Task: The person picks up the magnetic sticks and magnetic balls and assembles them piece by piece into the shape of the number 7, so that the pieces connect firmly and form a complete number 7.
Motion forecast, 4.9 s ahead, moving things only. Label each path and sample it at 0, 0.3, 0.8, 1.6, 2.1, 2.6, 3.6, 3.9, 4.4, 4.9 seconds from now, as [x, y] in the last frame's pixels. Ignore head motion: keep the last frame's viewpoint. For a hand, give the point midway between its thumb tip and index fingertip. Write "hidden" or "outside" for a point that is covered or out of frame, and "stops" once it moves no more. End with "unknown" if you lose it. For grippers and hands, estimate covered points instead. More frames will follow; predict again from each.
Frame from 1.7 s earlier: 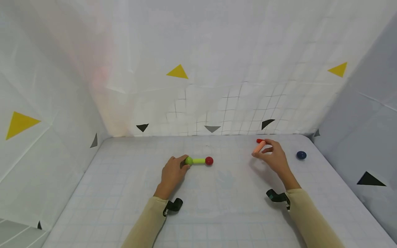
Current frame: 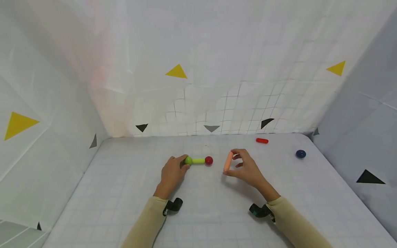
long orange magnetic stick: [228, 163] [225, 163] [215, 169] [208, 173] stops
left hand: [193, 161] [193, 161] [193, 161] [193, 161] [193, 161] [193, 161] [209, 171] [211, 172] stops
right hand: [232, 161] [228, 163] [218, 168] [211, 172] [210, 173] [209, 173] [209, 174] [209, 174] [210, 174] [213, 171]

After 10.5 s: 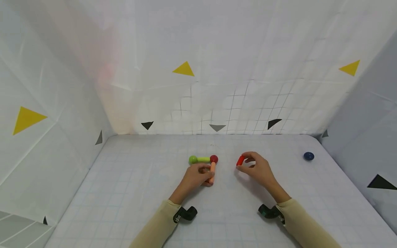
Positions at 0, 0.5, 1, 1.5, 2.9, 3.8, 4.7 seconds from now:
short red magnetic stick: [240, 161] [234, 164] [230, 169] [224, 175] [214, 187] [211, 189] [210, 189]
right hand: [244, 161] [237, 165] [233, 169] [227, 177] [216, 187] [215, 189] [214, 189]

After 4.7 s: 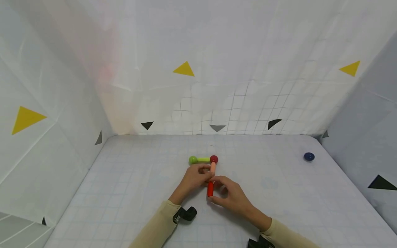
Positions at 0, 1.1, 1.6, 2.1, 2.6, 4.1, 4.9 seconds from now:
left hand: [217, 171] [217, 171] [217, 171] [217, 171] [217, 171] [215, 174] [217, 179]

